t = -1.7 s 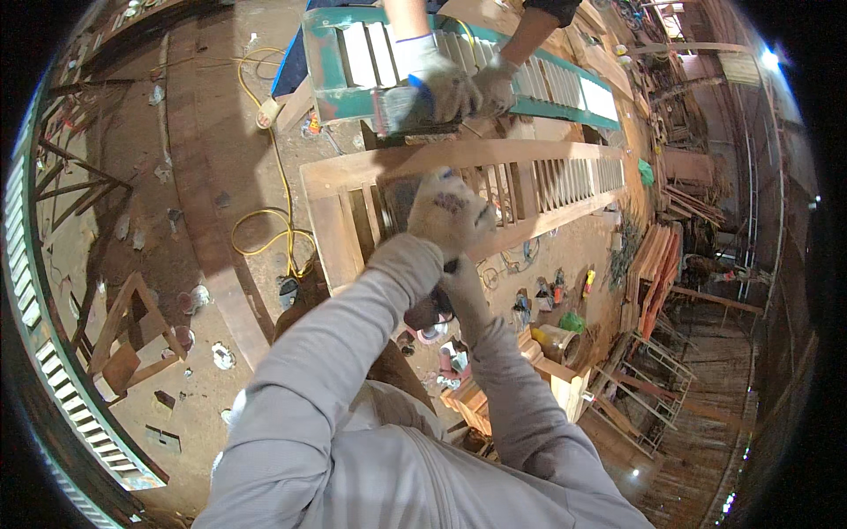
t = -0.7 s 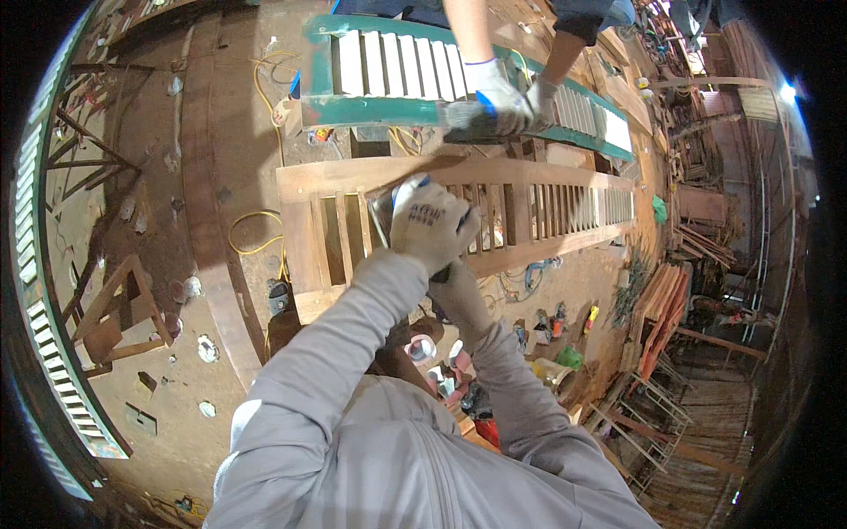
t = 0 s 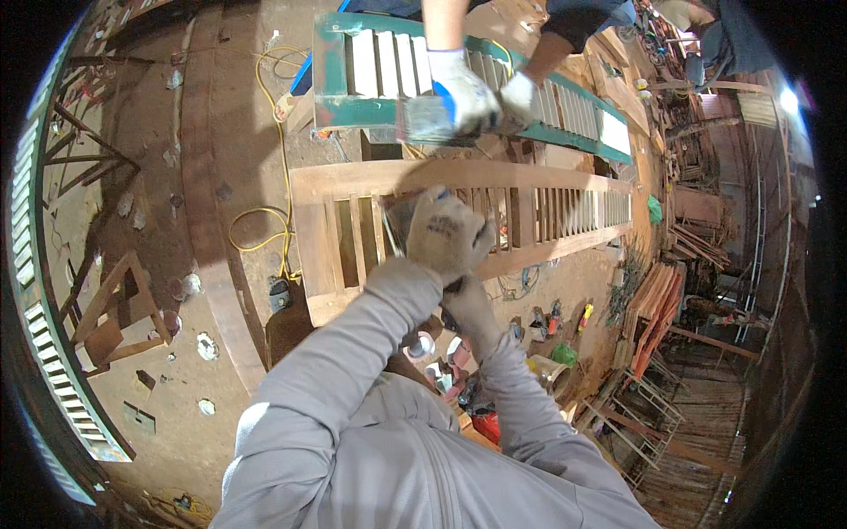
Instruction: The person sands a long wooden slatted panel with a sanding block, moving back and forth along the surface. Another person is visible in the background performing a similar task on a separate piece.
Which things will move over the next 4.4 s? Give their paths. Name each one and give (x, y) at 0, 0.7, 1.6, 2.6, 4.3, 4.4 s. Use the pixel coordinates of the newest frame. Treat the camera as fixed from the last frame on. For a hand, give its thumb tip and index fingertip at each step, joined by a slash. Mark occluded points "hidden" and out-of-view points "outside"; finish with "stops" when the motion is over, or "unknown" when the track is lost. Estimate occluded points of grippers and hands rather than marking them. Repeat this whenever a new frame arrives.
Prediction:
blue-grey electric sander: (414, 233) (417, 229) (418, 306) (394, 261) (378, 216) (376, 213)
left hand: (488, 223)/(468, 229) (494, 217)/(474, 224) (483, 311)/(464, 312) (472, 265)/(452, 268) (426, 220)/(404, 216) (444, 193)/(418, 190)
right hand: (429, 285)/(438, 269) (433, 282)/(444, 259) (426, 349)/(431, 337) (413, 317)/(421, 304) (377, 260)/(389, 236) (373, 252)/(384, 227)

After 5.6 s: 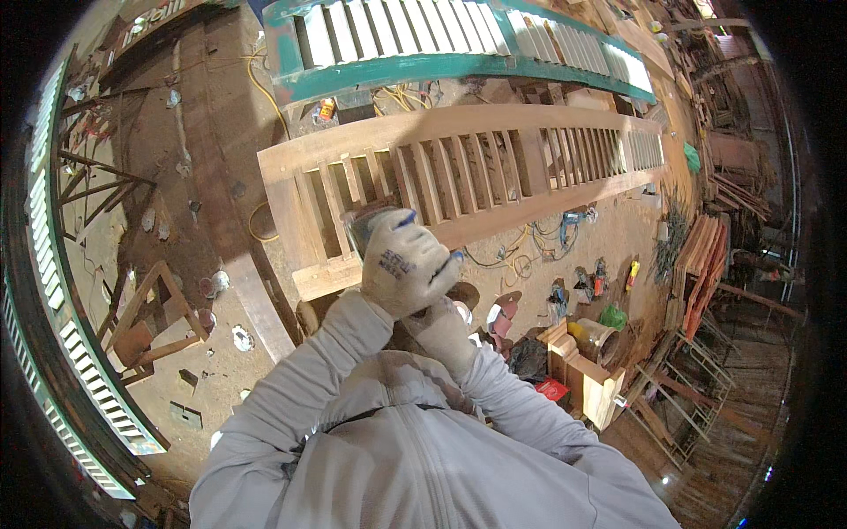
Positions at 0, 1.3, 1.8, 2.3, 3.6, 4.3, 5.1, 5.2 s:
blue-grey electric sander: (383, 246) (408, 162) (400, 163) (409, 160) (442, 238) (451, 218) (491, 214) (487, 224)
left hand: (454, 264)/(440, 263) (458, 106)/(436, 107) (447, 102)/(423, 109) (460, 102)/(441, 111) (507, 240)/(503, 230) (514, 232)/(512, 220) (529, 202)/(528, 188) (538, 234)/(538, 220)
right hand: (397, 309)/(411, 284) (403, 173)/(419, 153) (404, 178)/(417, 148) (406, 169)/(427, 151) (447, 255)/(454, 227) (466, 235)/(462, 217) (483, 226)/(478, 210) (498, 243)/(488, 231)

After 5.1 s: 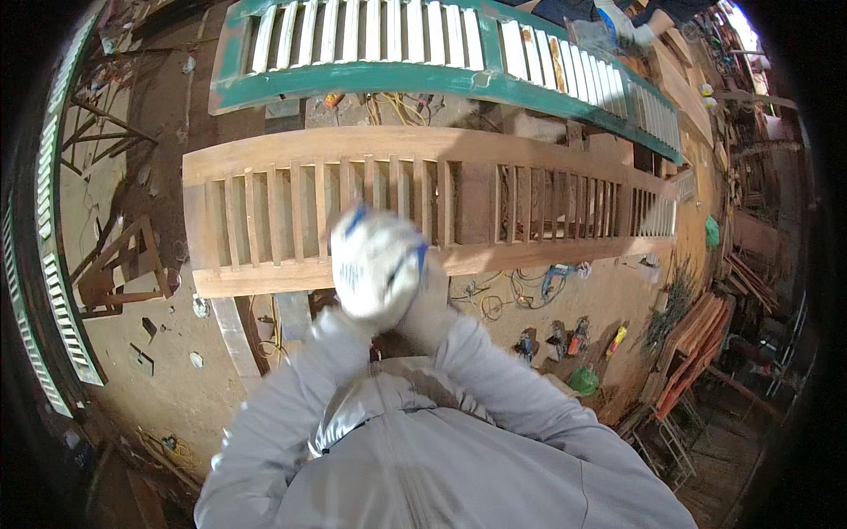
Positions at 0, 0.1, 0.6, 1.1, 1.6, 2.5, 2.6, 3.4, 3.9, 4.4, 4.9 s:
blue-grey electric sander: (376, 262) (371, 271) (416, 183) (435, 229) (455, 188) (430, 141) (381, 143) (365, 134) (559, 161) (554, 152) (420, 134)
left hand: (414, 259)/(419, 241) (420, 300)/(426, 284) (453, 111)/(448, 99) (495, 247)/(496, 232) (505, 169)/(508, 150) (490, 103)/(482, 96) (410, 88)/(405, 82) (364, 73)/(365, 76) (600, 135)/(588, 123) (580, 119)/(567, 108) (411, 76)/(408, 74)
right hand: (377, 271)/(377, 252) (392, 294)/(385, 277) (390, 139)/(406, 113) (450, 247)/(452, 229) (445, 185)/(458, 159) (438, 131)/(448, 110) (378, 120)/(378, 108) (325, 120)/(322, 96) (531, 148)/(539, 126) (536, 140)/(533, 120) (372, 124)/(369, 111)

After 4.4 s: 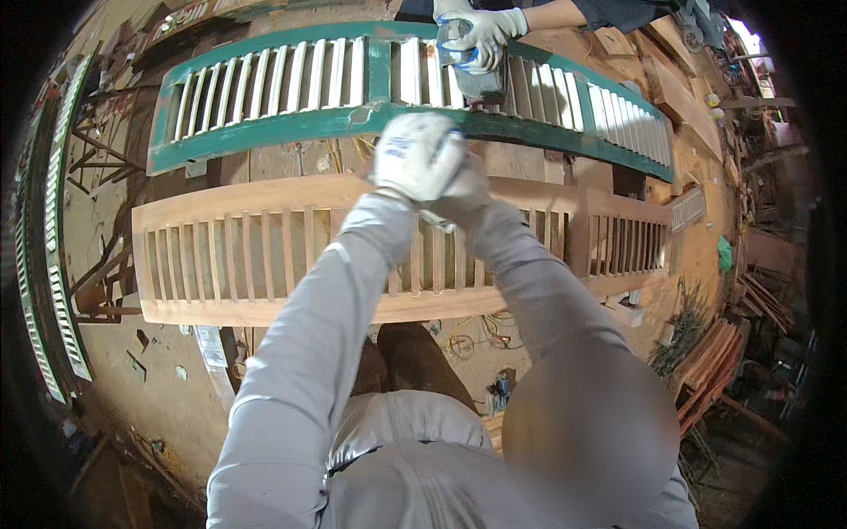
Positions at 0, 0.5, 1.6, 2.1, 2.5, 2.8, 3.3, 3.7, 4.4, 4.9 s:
blue-grey electric sander: (431, 188) (285, 186) (543, 202) (349, 222) (438, 196) (568, 196) (607, 198) (527, 186) (576, 192) (611, 206)
left hand: (457, 140)/(449, 130) (245, 139)/(257, 133) (592, 186)/(581, 180) (304, 190)/(307, 179) (421, 153)/(422, 140) (593, 159)/(588, 149) (652, 193)/(645, 186) (549, 143)/(542, 132) (593, 153)/(589, 144) (652, 202)/(650, 193)
right hand: (404, 176)/(410, 152) (251, 180)/(254, 166) (541, 209)/(546, 181) (303, 221)/(301, 210) (390, 189)/(385, 167) (549, 180)/(549, 155) (606, 205)/(613, 183) (508, 164)/(504, 152) (555, 172)/(554, 155) (602, 213)/(608, 194)

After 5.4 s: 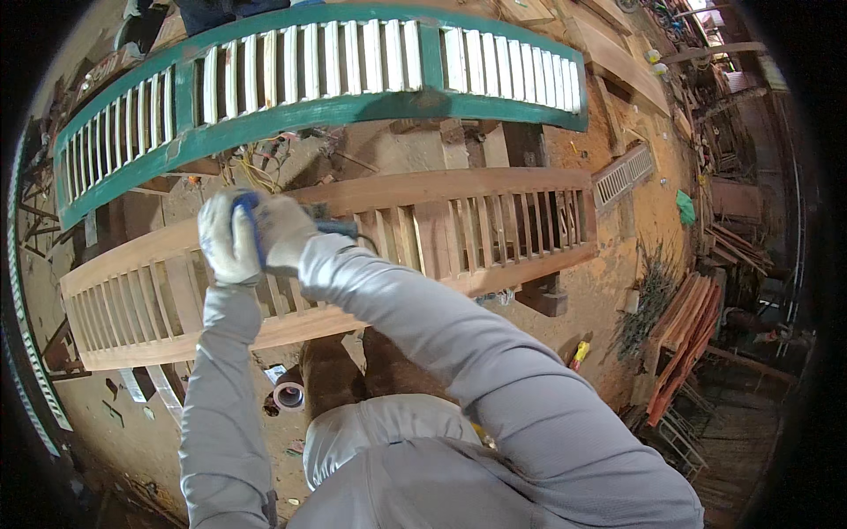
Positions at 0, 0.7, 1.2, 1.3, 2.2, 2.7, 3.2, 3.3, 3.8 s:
blue-grey electric sander: (288, 235) (444, 255) (256, 354) (228, 359) (479, 280) (326, 332) (270, 349) (307, 339) (497, 280)
left hand: (245, 208)/(247, 194) (505, 265)/(499, 245) (263, 357)/(246, 331) (211, 371)/(199, 344) (541, 295)/(532, 276) (356, 339)/(335, 313) (239, 372)/(234, 344) (294, 358)/(284, 331) (556, 294)/(550, 277)
right hand: (246, 238)/(246, 222) (457, 275)/(452, 248) (256, 362)/(242, 343) (218, 375)/(206, 357) (499, 309)/(490, 292) (328, 360)/(312, 339) (248, 389)/(235, 372) (284, 378)/(266, 358) (514, 309)/(510, 291)

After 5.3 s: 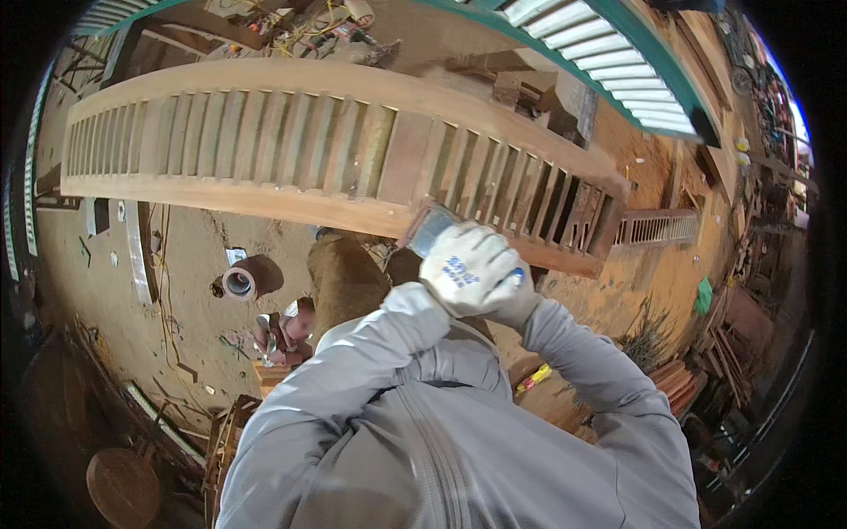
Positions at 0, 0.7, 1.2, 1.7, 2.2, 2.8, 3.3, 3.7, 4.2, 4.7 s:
blue-grey electric sander: (442, 241) (160, 209) (395, 214) (226, 189) (148, 186) (407, 210) (191, 160) (147, 142) (325, 126) (323, 119)
left hand: (512, 285)/(509, 255) (136, 192)/(143, 179) (468, 225)/(453, 209) (243, 154)/(243, 160) (96, 155)/(116, 150) (474, 205)/(458, 204) (178, 118)/(189, 119) (94, 111)/(113, 106) (354, 82)/(351, 86) (359, 71)/(356, 77)
right hand: (460, 295)/(462, 265) (162, 220)/(158, 203) (439, 242)/(426, 221) (265, 199)/(252, 170) (140, 188)/(126, 162) (445, 229)/(441, 187) (216, 164)/(204, 129) (134, 146)/(123, 118) (356, 126)/(349, 86) (365, 139)/(354, 100)

